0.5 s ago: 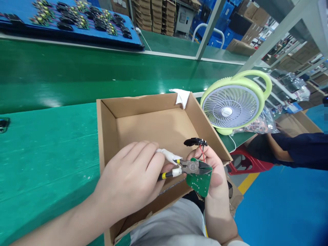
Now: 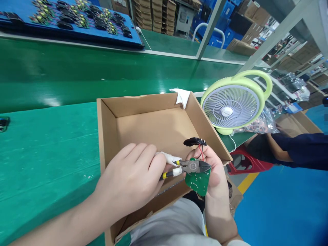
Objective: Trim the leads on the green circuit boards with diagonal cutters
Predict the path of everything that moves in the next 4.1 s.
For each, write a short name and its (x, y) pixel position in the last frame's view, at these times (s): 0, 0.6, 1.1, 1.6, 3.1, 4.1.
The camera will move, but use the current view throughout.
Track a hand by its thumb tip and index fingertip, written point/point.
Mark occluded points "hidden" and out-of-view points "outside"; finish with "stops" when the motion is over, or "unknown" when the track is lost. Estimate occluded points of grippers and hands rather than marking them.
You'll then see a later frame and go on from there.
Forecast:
diagonal cutters with black and yellow taped handles: (181, 167) (141, 132) hidden outside (171, 157) (172, 152)
green circuit board with wired black plug: (198, 178) (205, 164) outside hidden (203, 148) (200, 148)
left hand: (161, 160)/(156, 172) (117, 147)/(116, 158) unknown
right hand: (216, 181)/(196, 157) (223, 151)/(191, 150) outside/(197, 231) unknown

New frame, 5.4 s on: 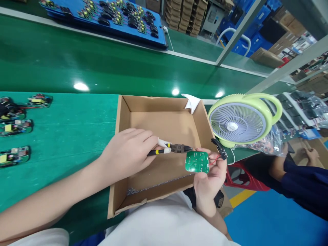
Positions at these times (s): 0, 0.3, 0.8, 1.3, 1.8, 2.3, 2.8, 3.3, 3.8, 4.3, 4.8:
diagonal cutters with black and yellow taped handles: (171, 148) (169, 145) (171, 147) (172, 151) (174, 156) (172, 156) (171, 152) (171, 152) (171, 149) (169, 145) (173, 147)
green circuit board with wired black plug: (197, 162) (197, 157) (197, 158) (198, 157) (196, 157) (195, 157) (193, 151) (194, 152) (193, 153) (197, 156) (201, 157)
left hand: (153, 143)/(151, 151) (154, 146)/(147, 153) (160, 148)/(154, 151) (159, 148)/(152, 151) (159, 152)/(154, 153) (161, 151)/(152, 156) (157, 149)/(154, 149) (160, 148)/(152, 151) (157, 148)/(154, 150) (159, 144)/(156, 147) (159, 143)/(155, 146)
right hand: (198, 171)/(210, 159) (205, 160)/(205, 153) (206, 163)/(207, 152) (203, 164)/(208, 154) (195, 166)/(208, 156) (190, 165)/(206, 157) (190, 159)/(203, 152) (189, 158)/(204, 151) (191, 158)/(204, 150) (208, 147)/(197, 144) (209, 146)/(198, 144)

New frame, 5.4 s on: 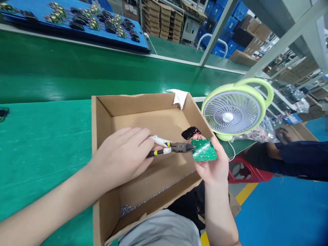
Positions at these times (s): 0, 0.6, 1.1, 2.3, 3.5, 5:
diagonal cutters with black and yellow taped handles: (171, 147) (173, 151) (173, 148) (174, 153) stops
left hand: (151, 145)/(148, 150) (153, 145)/(151, 151) (155, 145)/(150, 150) (160, 148)/(151, 151) stops

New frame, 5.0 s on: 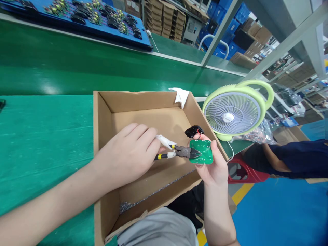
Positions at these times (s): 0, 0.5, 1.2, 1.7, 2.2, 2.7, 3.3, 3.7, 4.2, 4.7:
diagonal cutters with black and yellow taped handles: (175, 151) (175, 150) (174, 151) (168, 147) hidden hidden (166, 143) (162, 115) (154, 127) (155, 131)
green circuit board with wired black plug: (201, 152) (201, 152) (200, 151) (192, 149) (181, 156) (181, 156) (181, 149) (182, 147) (194, 146) (189, 156)
left hand: (163, 144)/(152, 149) (162, 145)/(152, 148) (158, 145)/(150, 150) (146, 134)/(142, 145) (163, 135)/(158, 134) (151, 142)/(153, 140) (153, 137)/(152, 139) (131, 117)/(123, 120) (128, 129)/(124, 138) (129, 132)/(126, 143)
right hand: (212, 138)/(197, 137) (211, 139)/(197, 137) (210, 138)/(196, 137) (203, 138)/(191, 138) (151, 187)/(153, 111) (122, 181)/(137, 134) (144, 179)/(144, 121) (173, 142)/(177, 142) (193, 132)/(194, 136) (199, 146)/(189, 136)

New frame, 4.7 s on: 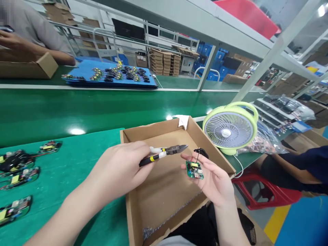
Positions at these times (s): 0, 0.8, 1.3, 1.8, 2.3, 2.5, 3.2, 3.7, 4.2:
diagonal cutters with black and yellow taped handles: (165, 152) (152, 145) (141, 139) (142, 148) (145, 149) (147, 151) (156, 152) (161, 152) (171, 156)
green circuit board with wired black plug: (195, 170) (196, 180) (194, 172) (186, 170) (188, 172) (188, 172) (187, 174) (193, 175) (201, 167)
right hand: (202, 161)/(192, 153) (188, 185)/(187, 175) (194, 158)/(184, 163) (192, 168)/(183, 159) (193, 170)/(184, 161) (193, 171)/(184, 161) (193, 170)/(184, 160) (201, 168)/(191, 158) (207, 161)/(198, 152)

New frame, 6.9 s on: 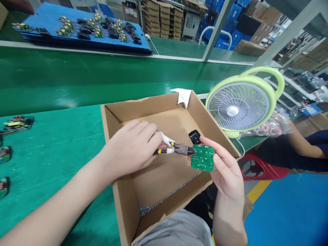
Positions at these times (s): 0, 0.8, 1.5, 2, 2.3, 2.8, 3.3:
green circuit board with wired black plug: (202, 158) (200, 160) (200, 159) (200, 160) (201, 162) (210, 160) (210, 160)
right hand: (212, 153)/(203, 140) (210, 155)/(202, 140) (210, 154)/(201, 141) (210, 154)/(199, 141) (211, 156)/(202, 143) (219, 151)/(205, 143) (220, 150)/(206, 147)

